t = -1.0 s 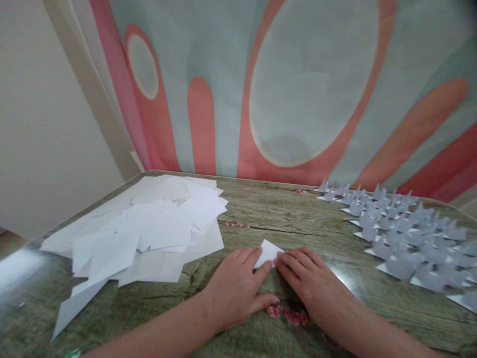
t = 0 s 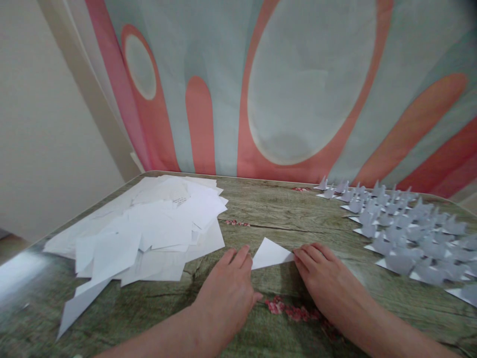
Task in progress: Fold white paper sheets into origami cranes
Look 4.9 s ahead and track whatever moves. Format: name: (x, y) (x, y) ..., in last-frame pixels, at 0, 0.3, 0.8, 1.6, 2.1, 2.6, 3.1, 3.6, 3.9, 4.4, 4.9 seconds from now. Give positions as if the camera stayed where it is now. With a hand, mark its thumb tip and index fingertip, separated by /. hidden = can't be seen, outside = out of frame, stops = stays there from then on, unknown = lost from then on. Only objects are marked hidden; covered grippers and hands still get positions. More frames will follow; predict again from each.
white origami paper sheet: (269, 255) (271, 253) (270, 255) (272, 253) (271, 267) (270, 266) (266, 266) (269, 267) (271, 263) (272, 255) (272, 253)
left hand: (262, 296)/(251, 277) (262, 294)/(256, 283) (261, 273)/(256, 263) (255, 263)/(257, 247) (265, 280)/(271, 255) (272, 288)/(271, 240) (253, 258)/(264, 236) (256, 268)/(273, 262) (269, 278)/(275, 262) (265, 262)/(268, 264) (266, 267)/(272, 252)
right hand: (305, 272)/(295, 266) (306, 259)/(296, 260) (285, 263)/(278, 250) (289, 263)/(286, 248) (291, 272)/(279, 272) (289, 276)/(279, 278) (289, 276)/(281, 278) (291, 277)/(273, 269) (289, 276)/(275, 273) (287, 258)/(286, 267) (285, 253)/(288, 263)

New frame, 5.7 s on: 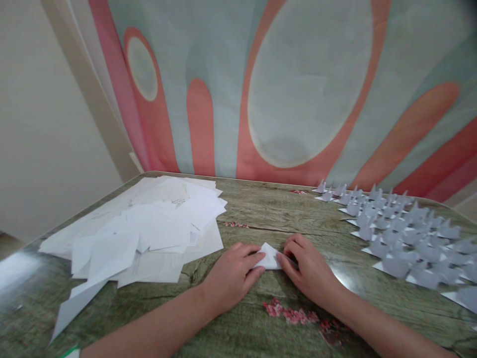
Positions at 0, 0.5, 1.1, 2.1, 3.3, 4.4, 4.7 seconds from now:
left hand: (262, 270)/(270, 258) (262, 268)/(269, 256) (262, 268)/(267, 257) (267, 279)/(269, 259) (271, 287)/(270, 258) (270, 288)/(271, 260) (279, 308)/(276, 269)
right hand: (282, 256)/(286, 263) (279, 263)/(269, 257) (278, 266)/(267, 256) (278, 268)/(270, 261) (283, 285)/(271, 270) (287, 280)/(276, 264) (285, 283)/(277, 264)

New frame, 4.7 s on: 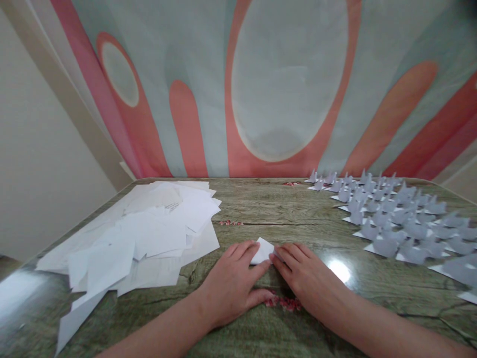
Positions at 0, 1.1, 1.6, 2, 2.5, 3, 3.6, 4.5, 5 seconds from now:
white origami paper sheet: (264, 252) (262, 253) (261, 259) (267, 259) (273, 265) (265, 257) stops
left hand: (274, 300)/(270, 263) (251, 275)/(244, 271) (259, 275)/(259, 241) (265, 295)/(268, 252) (260, 280)/(269, 273) (260, 280)/(263, 271) (256, 255)/(251, 264) (277, 314)/(272, 258) (255, 274)/(265, 262)
right hand: (281, 275)/(272, 257) (285, 260)/(274, 252) (281, 261)/(272, 250) (289, 255)/(279, 255) (289, 258)/(280, 256) (285, 268)/(279, 273) (281, 250)/(284, 260) (281, 253)/(283, 258) (281, 255)/(274, 251)

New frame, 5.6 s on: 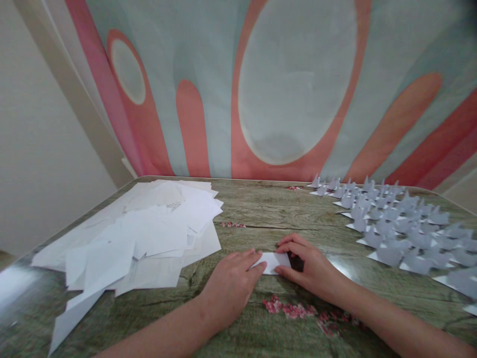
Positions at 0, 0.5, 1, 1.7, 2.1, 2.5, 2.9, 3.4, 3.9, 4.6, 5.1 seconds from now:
left hand: (257, 278)/(268, 267) (256, 278)/(266, 268) (256, 278)/(266, 267) (257, 278)/(266, 268) (261, 276)/(267, 267) (262, 277)/(268, 266) (260, 275)/(268, 265) (260, 274)/(267, 265) (259, 274)/(267, 263) (260, 273)/(267, 266) (269, 293)/(270, 268)
right hand: (281, 269)/(277, 257) (281, 272)/(278, 259) (281, 273)/(281, 260) (283, 276)/(282, 262) (284, 276)/(284, 262) (287, 270)/(284, 257) (285, 267)/(276, 257) (282, 273)/(270, 262) (284, 268)/(277, 267) (290, 278)/(277, 269) (291, 289)/(275, 268)

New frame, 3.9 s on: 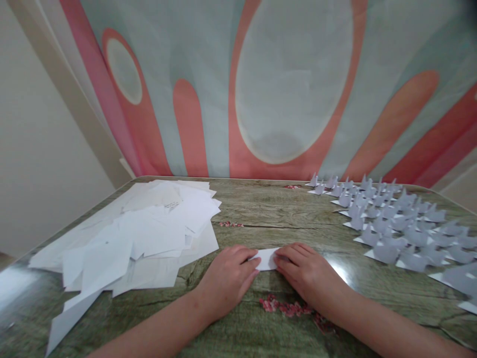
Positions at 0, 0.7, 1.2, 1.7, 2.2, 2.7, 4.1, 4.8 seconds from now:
left hand: (256, 273)/(264, 262) (256, 273)/(264, 265) (265, 293)/(267, 268) (267, 297)/(267, 268) (265, 300)/(265, 272) (258, 294)/(255, 277) (257, 280)/(263, 272) (251, 271)/(251, 269)
right hand: (280, 267)/(274, 266) (287, 277)/(274, 269) (288, 288)/(272, 267) (305, 289)/(291, 276) (301, 288)/(292, 276) (297, 266)/(292, 275) (281, 278)/(272, 279) (287, 265)/(273, 258)

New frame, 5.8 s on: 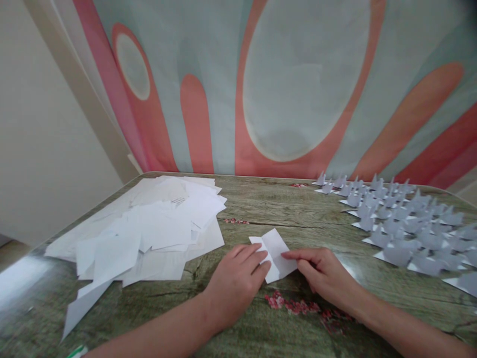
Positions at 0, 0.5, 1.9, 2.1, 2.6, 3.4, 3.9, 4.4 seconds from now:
left hand: (263, 274)/(271, 267) (259, 273)/(269, 267) (261, 259)/(265, 247) (269, 275)/(279, 258) (262, 269)/(269, 259) stops
right hand: (299, 264)/(279, 260) (297, 255)/(279, 250) (285, 252)/(288, 260) (286, 252)/(289, 260) (285, 254)/(287, 256) (282, 264)/(278, 249) stops

